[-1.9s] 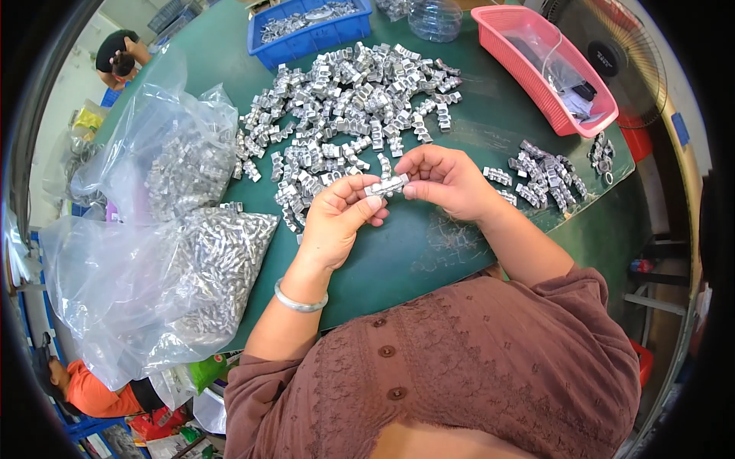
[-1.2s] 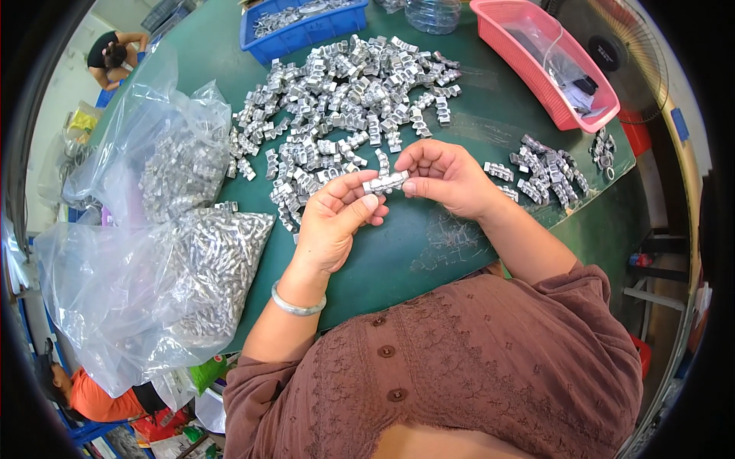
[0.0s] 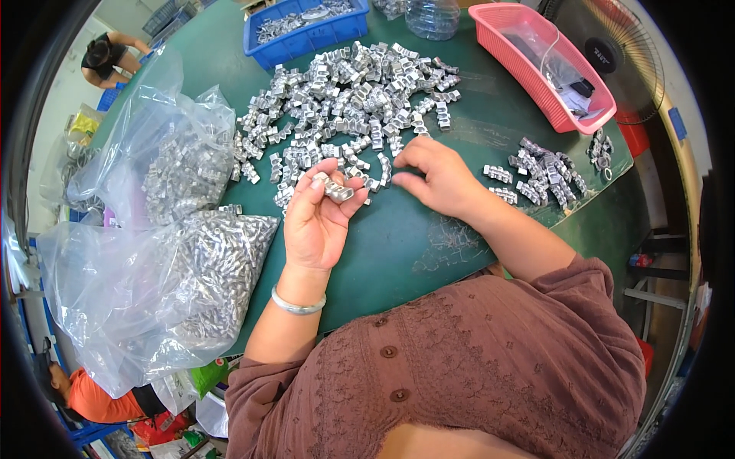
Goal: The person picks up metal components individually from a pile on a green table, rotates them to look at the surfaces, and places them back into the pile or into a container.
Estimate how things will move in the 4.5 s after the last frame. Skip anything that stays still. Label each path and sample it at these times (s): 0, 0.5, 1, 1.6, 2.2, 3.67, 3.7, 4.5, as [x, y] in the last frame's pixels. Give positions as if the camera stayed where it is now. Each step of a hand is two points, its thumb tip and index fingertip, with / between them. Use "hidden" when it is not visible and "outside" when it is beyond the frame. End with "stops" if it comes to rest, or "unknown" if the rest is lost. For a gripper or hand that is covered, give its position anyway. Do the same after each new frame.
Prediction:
silver metal link piece: [334, 188] [346, 210] [353, 221] [352, 222] [362, 216] [358, 228] [359, 229] [352, 224]
silver metal link piece: [385, 168] [385, 179] [374, 187] [374, 188] [374, 192] [380, 181] [379, 181] [376, 189]
left hand: [316, 180]/[333, 162] [354, 190]/[356, 174] [352, 185]/[362, 185] [345, 186]/[357, 190] [351, 187]/[364, 172] [362, 193]/[367, 185] [364, 193]/[370, 187] [348, 190]/[363, 181]
right hand: [402, 179]/[400, 160] [401, 176]/[390, 163] [397, 183]/[386, 178] [399, 185]/[389, 182] [399, 193]/[391, 184] [401, 181]/[398, 171] [399, 182]/[396, 171] [398, 186]/[391, 180]

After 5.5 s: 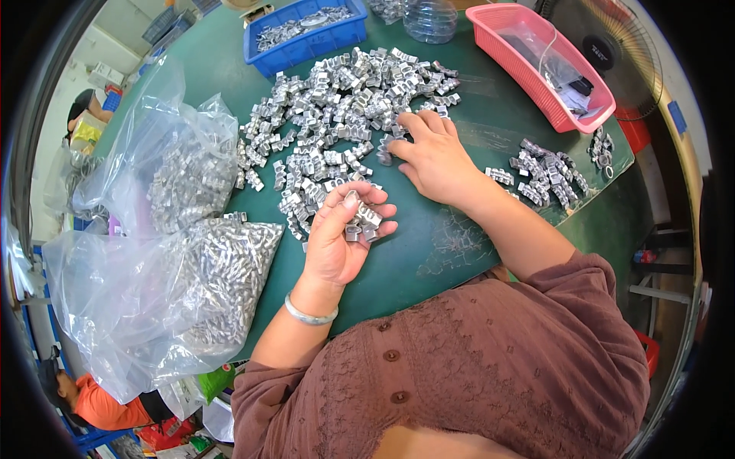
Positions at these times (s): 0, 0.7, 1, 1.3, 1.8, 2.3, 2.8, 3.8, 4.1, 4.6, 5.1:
silver metal link piece: [386, 149] [382, 155] [380, 155] [370, 175] [391, 209] [387, 189] [383, 192] [372, 205] [365, 208] hidden hidden
silver metal link piece: hidden hidden hidden [394, 141] [394, 141] [394, 141] [394, 141] [394, 141] [394, 141] [398, 149] [396, 165]
left hand: [348, 196]/[365, 184] [362, 202]/[368, 187] [365, 201]/[368, 184] [361, 199]/[364, 185] [380, 206]/[388, 207] [369, 200]/[377, 196] [357, 192]/[369, 195] [341, 191]/[357, 178] [338, 191]/[356, 183] [351, 200]/[357, 177] [352, 200]/[352, 176]
right hand: [408, 166]/[396, 147] [392, 171]/[398, 161] [394, 161]/[398, 158] [392, 176]/[387, 182] [393, 193]/[382, 194] [403, 174]/[394, 171] [405, 179]/[394, 177] [404, 188]/[395, 179] [413, 157]/[408, 143] [414, 164]/[409, 155] [406, 177]/[411, 163]

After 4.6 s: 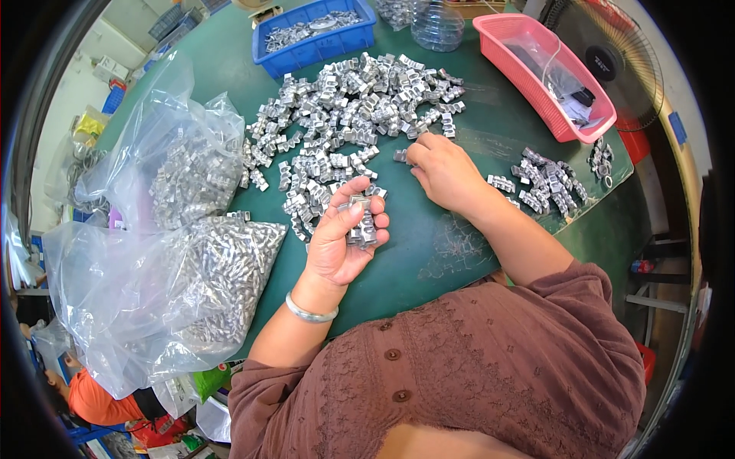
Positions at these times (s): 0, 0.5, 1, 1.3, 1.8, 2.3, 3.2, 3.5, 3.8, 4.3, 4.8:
silver metal link piece: [403, 155] [400, 171] [391, 180] [381, 186] [384, 187] [386, 186] [377, 203] [372, 196] hidden hidden hidden
silver metal link piece: [427, 137] [427, 137] [427, 137] [427, 137] [427, 137] [427, 137] [426, 138] [426, 138] [416, 139] [381, 187] [399, 184]
left hand: [356, 204]/[362, 181] [357, 204]/[357, 180] [372, 208]/[372, 197] [366, 199]/[378, 204] [363, 199]/[371, 198] [361, 200]/[371, 203] [349, 195]/[370, 191] [337, 200]/[357, 201] [371, 217]/[365, 201] [373, 212]/[370, 188] [385, 214]/[383, 196]
right hand: [418, 170]/[413, 161] [410, 183]/[415, 169] [409, 178]/[407, 171] [404, 189]/[405, 184] [407, 194]/[400, 174] [408, 195]/[397, 176] [417, 171]/[411, 156] [430, 154]/[431, 141] [427, 152]/[427, 148] [402, 198]/[387, 165] [405, 200]/[391, 163]

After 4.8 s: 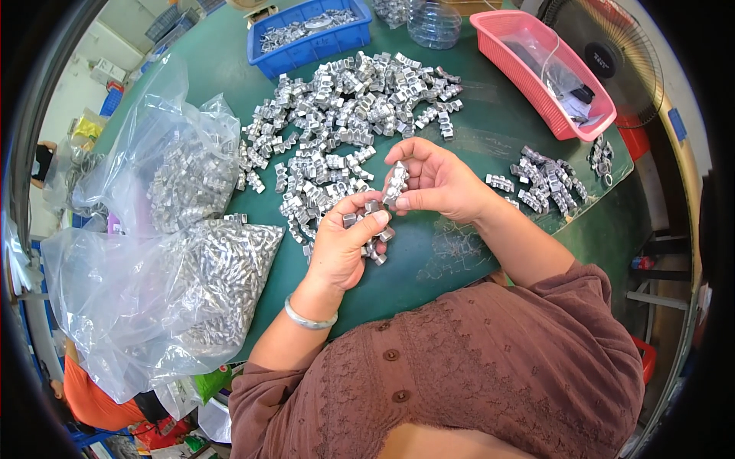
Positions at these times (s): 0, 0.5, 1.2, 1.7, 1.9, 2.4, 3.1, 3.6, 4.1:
silver metal link piece: [395, 185] [390, 185] [378, 198] [373, 204] [365, 205] hidden hidden hidden hidden
silver metal link piece: [446, 124] [446, 124] [446, 124] [446, 124] [443, 123] [452, 128] [404, 166] [375, 166] [362, 174]
left hand: [382, 214]/[380, 196] [361, 207]/[359, 190] [363, 202]/[375, 195] [352, 205]/[367, 183] [345, 205]/[357, 186] [120, 89]/[120, 80] [110, 104]/[110, 105] [345, 174]/[353, 168] [336, 178]/[344, 176]
right hand: [402, 200]/[388, 163] [401, 191]/[393, 167] [401, 202]/[394, 186] [456, 134]/[453, 121] [443, 142]/[455, 126] [465, 134]/[468, 131] [418, 160]/[393, 123] [395, 152]/[378, 133] [386, 161]/[370, 148]

